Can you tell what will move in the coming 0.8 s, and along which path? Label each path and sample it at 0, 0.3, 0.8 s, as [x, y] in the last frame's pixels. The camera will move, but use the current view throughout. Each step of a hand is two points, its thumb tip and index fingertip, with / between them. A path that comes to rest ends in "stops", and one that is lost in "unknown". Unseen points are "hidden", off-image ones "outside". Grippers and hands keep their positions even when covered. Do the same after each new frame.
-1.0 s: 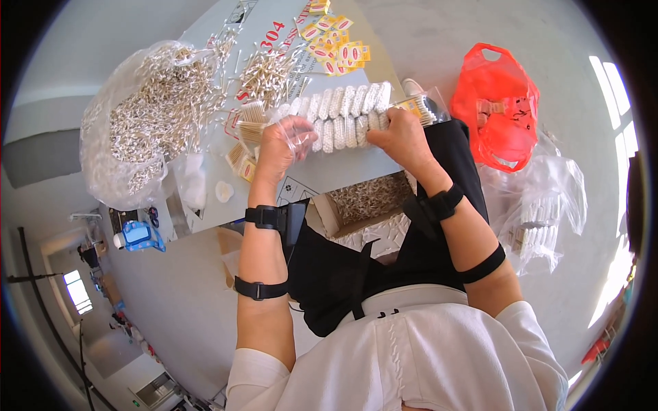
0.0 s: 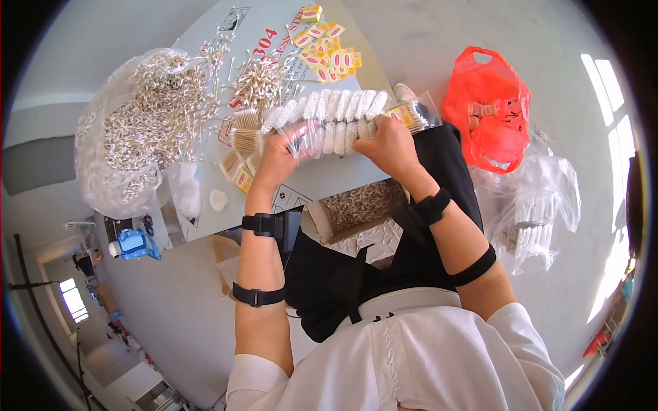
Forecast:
clear plastic bag filled with cotton swab packs: [331, 122] [326, 119] [307, 123]
left hand: [311, 146]/[312, 125] [304, 148]/[308, 127] [274, 149]/[275, 134]
right hand: [360, 142]/[377, 136] [358, 136]/[376, 128] [348, 124]/[365, 120]

